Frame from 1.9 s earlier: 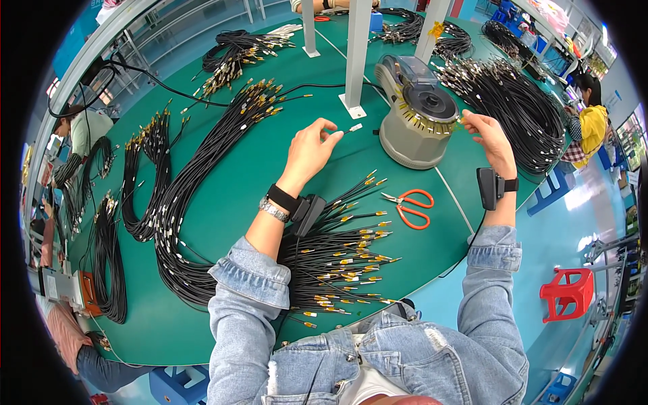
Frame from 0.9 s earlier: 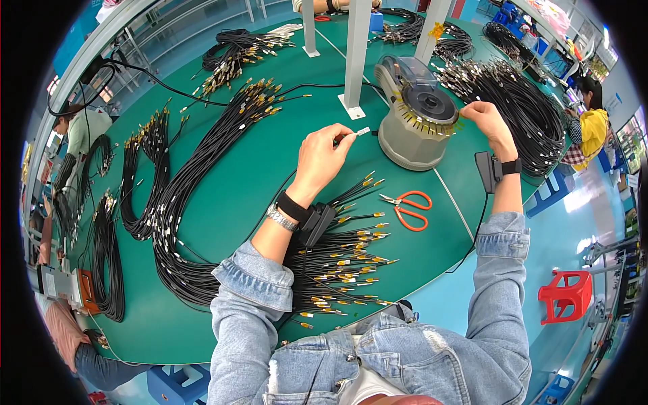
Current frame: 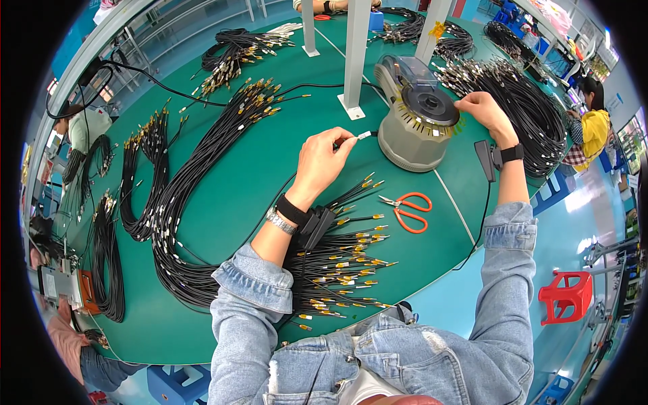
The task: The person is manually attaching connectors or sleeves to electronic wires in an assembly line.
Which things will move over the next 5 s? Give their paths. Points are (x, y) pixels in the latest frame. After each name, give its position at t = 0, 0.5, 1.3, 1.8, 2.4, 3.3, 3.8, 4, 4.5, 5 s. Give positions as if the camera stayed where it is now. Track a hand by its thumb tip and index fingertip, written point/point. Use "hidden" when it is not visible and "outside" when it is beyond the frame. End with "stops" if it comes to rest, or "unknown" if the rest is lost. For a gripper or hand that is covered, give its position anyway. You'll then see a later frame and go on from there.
black cable with metal connector: (283, 185) (283, 186) (283, 187) (283, 187) (255, 193) (245, 199) (249, 200) stops
small piece of yellow tape: (457, 107) (457, 107) (456, 102) (467, 89) (390, 169) (329, 196) (332, 195) (332, 195) (336, 196) (324, 195)
left hand: (353, 141)/(350, 141) (354, 142)/(350, 142) (355, 143)/(350, 143) (353, 141)/(349, 141) (339, 163)/(335, 161) (328, 198)/(329, 195) (333, 203)/(333, 200) (334, 203)/(333, 200) (332, 206)/(340, 196) (325, 196)/(326, 187)
right hand: (457, 101)/(462, 109) (459, 103)/(461, 107) (460, 102)/(458, 105) (473, 91)/(469, 93) (431, 137)/(423, 137) (349, 199)/(349, 200) (349, 199)/(349, 199) (349, 198)/(349, 198) (349, 201)/(349, 202) (344, 206)/(343, 198)

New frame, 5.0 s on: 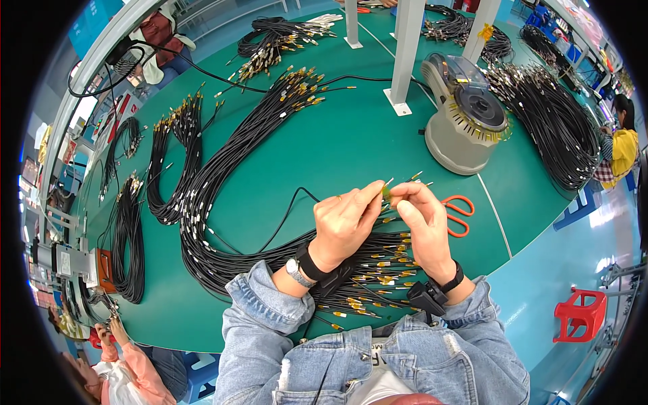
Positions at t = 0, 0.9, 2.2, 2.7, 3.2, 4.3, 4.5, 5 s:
black cable with metal connector: (299, 189) (305, 207) (303, 218) (298, 221) (274, 241) (372, 205) (368, 210) (371, 201)
small piece of yellow tape: (386, 192) (394, 193) (398, 200) (394, 201) (397, 208) (364, 153) (353, 147) (383, 135)
left hand: (375, 192)/(379, 184) (389, 199)/(391, 191) (388, 200)/(389, 208) (387, 197)/(391, 214) (390, 198)/(392, 228) (366, 166)/(377, 167) (357, 157)/(366, 158) (379, 145)/(384, 143)
right hand: (396, 205)/(395, 196) (397, 202)/(396, 202) (397, 206)/(403, 205) (397, 202)/(401, 199) (399, 210)/(401, 204) (465, 158)/(450, 168) (494, 182)/(482, 191) (495, 210)/(488, 218)

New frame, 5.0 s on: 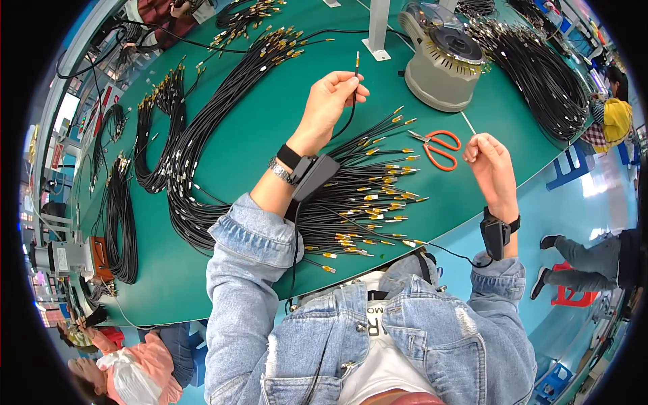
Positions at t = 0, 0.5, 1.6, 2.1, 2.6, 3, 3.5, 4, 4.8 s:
black cable with metal connector: (349, 119) (364, 114) (364, 114) hidden hidden hidden hidden hidden hidden
small piece of yellow tape: (357, 63) (389, 93) (389, 93) hidden hidden hidden hidden hidden hidden
large U-shaped bundle of black cables: (182, 196) (182, 196) (182, 196) (182, 196) (187, 209) (193, 202) (191, 206) (190, 205) (195, 217)
left hand: (357, 80)/(362, 79) (349, 144)/(345, 129) (330, 180)/(327, 150) (270, 185)/(261, 158) (185, 195)/(167, 194) (191, 198)/(177, 194) (187, 206)/(181, 202) (189, 210)/(186, 205) (194, 223)/(192, 218)
right hand: (482, 138)/(475, 147) (466, 142)/(461, 151) (448, 174)/(444, 180) (387, 262)/(374, 238) (367, 242)/(342, 239) (358, 171)/(342, 169) (324, 229)/(305, 224) (322, 208)/(307, 205) (313, 215)/(294, 203)

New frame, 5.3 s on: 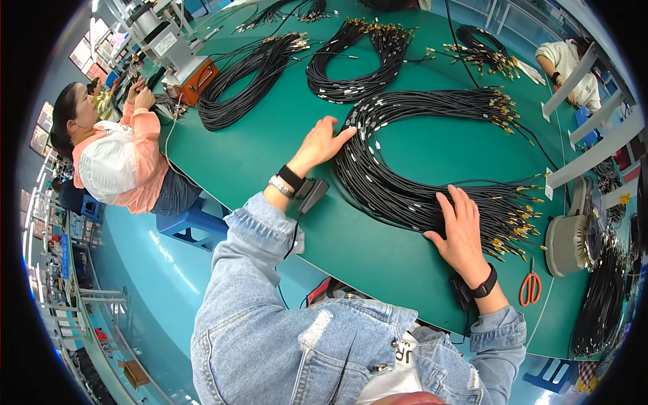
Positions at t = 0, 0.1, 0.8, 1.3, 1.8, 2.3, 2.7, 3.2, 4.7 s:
large U-shaped bundle of black cables: (356, 157) (355, 157) (347, 154) (356, 164) (361, 164) (361, 131) stops
black cable with white sleeve: hidden hidden hidden hidden (382, 134) (423, 191) (449, 207) (441, 197) (402, 164)
left hand: (352, 134)/(331, 122) (363, 122)/(340, 111) (351, 122)/(340, 112) (358, 153)/(360, 133) (381, 137)/(381, 128) (436, 180)/(438, 178) (456, 200)/(454, 198) (451, 165)/(452, 173) (291, 93)/(299, 93)
right hand: (430, 237)/(441, 196) (432, 234)/(443, 193) (434, 224)/(442, 191) (441, 210)/(442, 202) (449, 221)/(453, 215) (418, 276)/(425, 229) (432, 215)/(421, 215) (444, 204)/(435, 224) (512, 213)/(517, 215)

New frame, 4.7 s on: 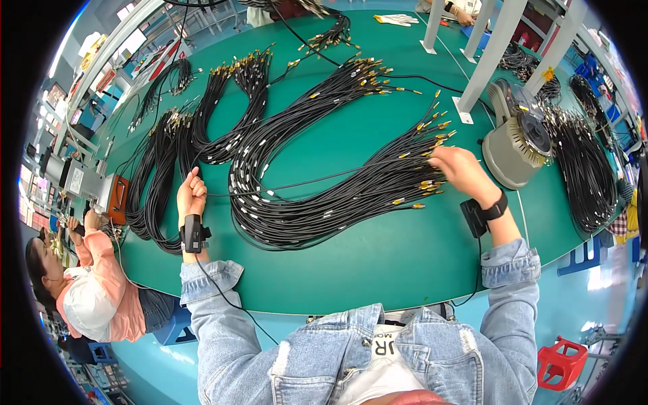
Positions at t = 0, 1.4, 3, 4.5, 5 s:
black cable with white sleeve: (304, 183) (271, 243) (268, 241) hidden hidden
black cable with white sleeve: hidden hidden hidden (301, 193) (371, 215)
left hand: (190, 172)/(195, 168) (401, 207)/(399, 199) (404, 215)/(405, 207) (265, 175)/(267, 172) (339, 196)/(339, 182)
right hand: (433, 164)/(440, 163) (418, 191)/(415, 200) (412, 206)/(416, 220) (458, 186)/(455, 167) (372, 232)/(363, 237)

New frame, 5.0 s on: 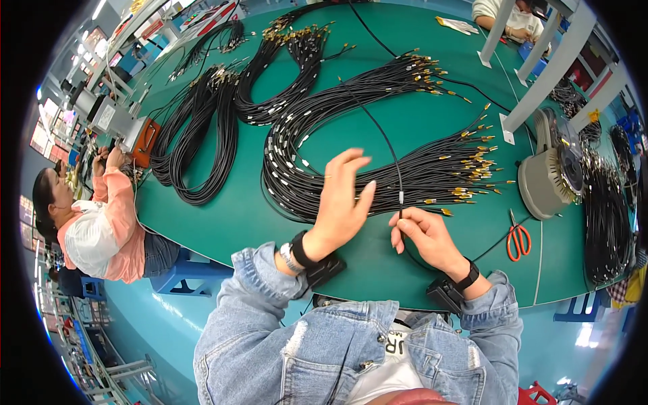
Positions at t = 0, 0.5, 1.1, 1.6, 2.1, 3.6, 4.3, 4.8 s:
black cable with white sleeve: (401, 208) (384, 235) (383, 247) (389, 252) (378, 267) (380, 268) stops
left hand: (375, 182)/(378, 167) (364, 165)/(380, 173) (370, 166)/(390, 173) (396, 182)/(411, 182) (397, 195)/(406, 194) (396, 203)/(402, 202) (396, 200)/(404, 201) (392, 195)/(401, 196)
right hand: (398, 225)/(388, 228) (394, 250)/(391, 254) (399, 230)/(398, 212) (408, 214)/(397, 213) (410, 212)/(400, 222) (408, 214)/(400, 219) (409, 212)/(401, 221) (409, 212)/(400, 224)

